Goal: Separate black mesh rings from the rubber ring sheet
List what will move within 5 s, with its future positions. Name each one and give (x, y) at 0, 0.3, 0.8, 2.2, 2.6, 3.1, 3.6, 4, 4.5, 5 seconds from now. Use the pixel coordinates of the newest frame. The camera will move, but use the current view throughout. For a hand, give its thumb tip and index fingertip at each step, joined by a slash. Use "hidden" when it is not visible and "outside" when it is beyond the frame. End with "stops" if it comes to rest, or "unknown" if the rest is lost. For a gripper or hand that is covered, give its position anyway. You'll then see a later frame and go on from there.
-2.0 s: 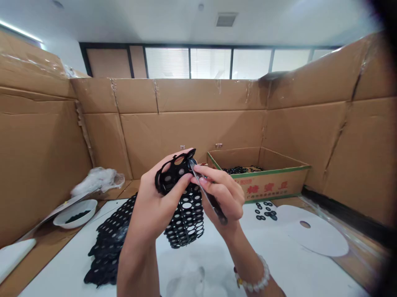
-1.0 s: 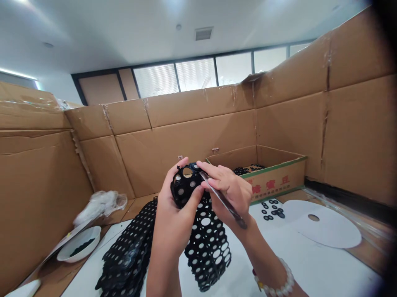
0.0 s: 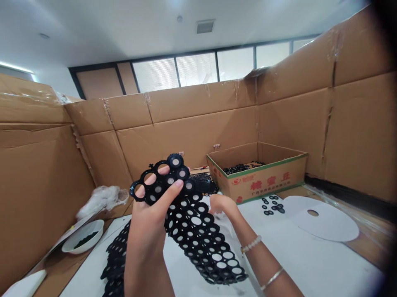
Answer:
black rubber ring sheet: (189, 219) (193, 215) (207, 220) (193, 224) (195, 232) (176, 225) (161, 220) (188, 218) (177, 229) (175, 228)
slim metal knife: (231, 194) (218, 215) stops
small black rubber scrap: hidden hidden hidden hidden (217, 161) outside hidden hidden hidden hidden
left hand: (183, 178)/(167, 173) (187, 175)/(171, 171) (217, 188)/(212, 181) (198, 201)/(197, 206) (206, 199)/(203, 206) unknown
right hand: (199, 182)/(200, 174) (211, 164)/(205, 155) (219, 153)/(216, 159) (202, 157)/(201, 164) (220, 152)/(215, 153) (391, 167)/(387, 155) (245, 150)/(252, 139) (175, 188)/(176, 162) (179, 202)/(180, 159) (180, 205)/(180, 164)

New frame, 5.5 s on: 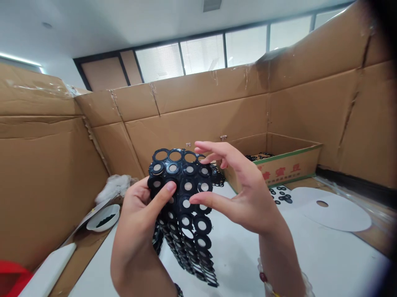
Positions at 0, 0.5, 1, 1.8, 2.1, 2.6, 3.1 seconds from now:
black rubber ring sheet: (184, 213) (179, 217) (185, 207) (182, 209) (190, 225) (195, 227) (203, 233)
left hand: (182, 183)/(180, 179) (174, 181)/(174, 178) (180, 183)/(175, 178) (178, 187)/(172, 180) (190, 191)/(189, 184) (207, 196)/(207, 197) (205, 205)/(205, 203)
right hand: (191, 194)/(195, 146) (191, 199)/(195, 146) (185, 202)/(185, 168) (188, 200)/(216, 129) (179, 209)/(187, 171) (197, 181)/(203, 193) (191, 171)/(207, 192)

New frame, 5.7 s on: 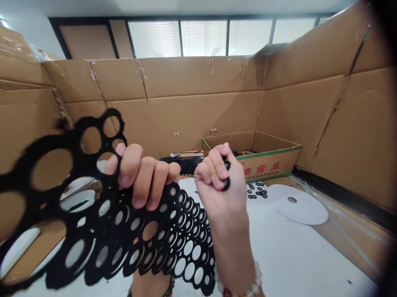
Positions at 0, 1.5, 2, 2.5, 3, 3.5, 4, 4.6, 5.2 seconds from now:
black rubber ring sheet: (127, 231) (109, 197) (102, 197) (133, 192) (145, 215) (195, 200) (175, 180) (170, 203) (186, 189)
left hand: (115, 152)/(125, 185) (87, 151)/(98, 166) (88, 160)/(105, 167) (121, 149)/(120, 174) (55, 187)/(145, 180) (184, 186)/(198, 164) (182, 156)/(180, 157) (189, 176)/(191, 173) (187, 164)/(200, 175)
right hand: (221, 147)/(227, 155) (198, 165)/(197, 165) unknown

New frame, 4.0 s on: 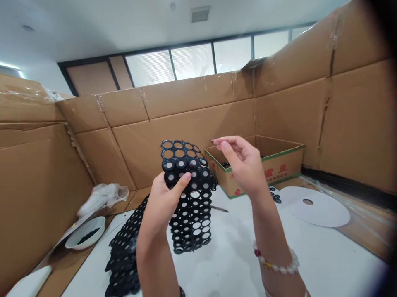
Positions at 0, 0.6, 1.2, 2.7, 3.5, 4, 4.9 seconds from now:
black rubber ring sheet: (189, 196) (189, 221) (203, 204) (196, 207) (198, 197) (202, 194) (214, 211)
left hand: (193, 171)/(191, 173) (203, 191)/(204, 187) (200, 179)/(213, 188) (169, 172)/(188, 179) (191, 179)/(193, 188) (194, 174)/(195, 181) (218, 183)/(217, 197)
right hand: (218, 144)/(214, 144) (175, 187)/(189, 178) (193, 160)/(204, 178) (220, 153)/(223, 183) (219, 158)/(226, 186) (233, 151)/(232, 182) (203, 167)/(211, 175)

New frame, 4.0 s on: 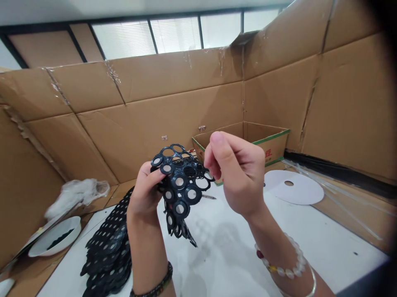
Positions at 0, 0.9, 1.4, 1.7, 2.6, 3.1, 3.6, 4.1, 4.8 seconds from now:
black rubber ring sheet: (180, 188) (193, 209) (189, 204) (202, 186) (215, 189) (203, 190) (156, 189) (124, 188) (191, 188)
black mesh rings: hidden hidden hidden hidden (210, 145) (197, 143) (216, 128) (224, 122) hidden
left hand: (170, 166)/(173, 174) (198, 175)/(198, 191) (188, 150)/(191, 182) unknown
right hand: (215, 133)/(214, 173) (179, 156)/(191, 165) (182, 147)/(192, 165) (202, 125)/(200, 146) (213, 114)/(210, 141) (198, 130)/(196, 154) unknown

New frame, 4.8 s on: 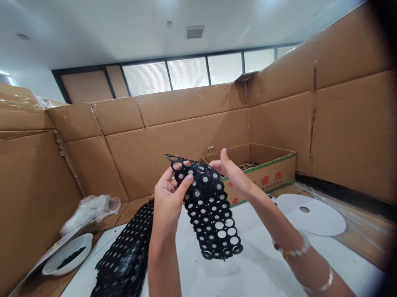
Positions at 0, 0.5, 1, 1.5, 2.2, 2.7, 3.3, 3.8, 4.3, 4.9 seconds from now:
black rubber ring sheet: (208, 206) (218, 209) (211, 204) (214, 207) (205, 207) (210, 231) (216, 234) (213, 223) (239, 212) (246, 216)
black mesh rings: hidden hidden hidden hidden hidden hidden hidden hidden (255, 162) (299, 172)
left hand: (194, 171)/(187, 161) (194, 177)/(188, 159) (188, 173)/(178, 164) (209, 180)/(208, 169) (203, 173)/(204, 174) (223, 191)/(224, 194) (231, 198)/(227, 205) (221, 175)/(218, 198) (213, 167)/(226, 187) (212, 166)/(229, 188)
right hand: (219, 145)/(205, 174) (215, 179)/(216, 183) (217, 176)/(213, 177) (214, 176)/(214, 174) (222, 169)/(225, 170) (202, 188)/(209, 177) (205, 180)/(218, 186) (211, 175)/(215, 187) (246, 155)/(239, 170) (357, 139)/(324, 157)

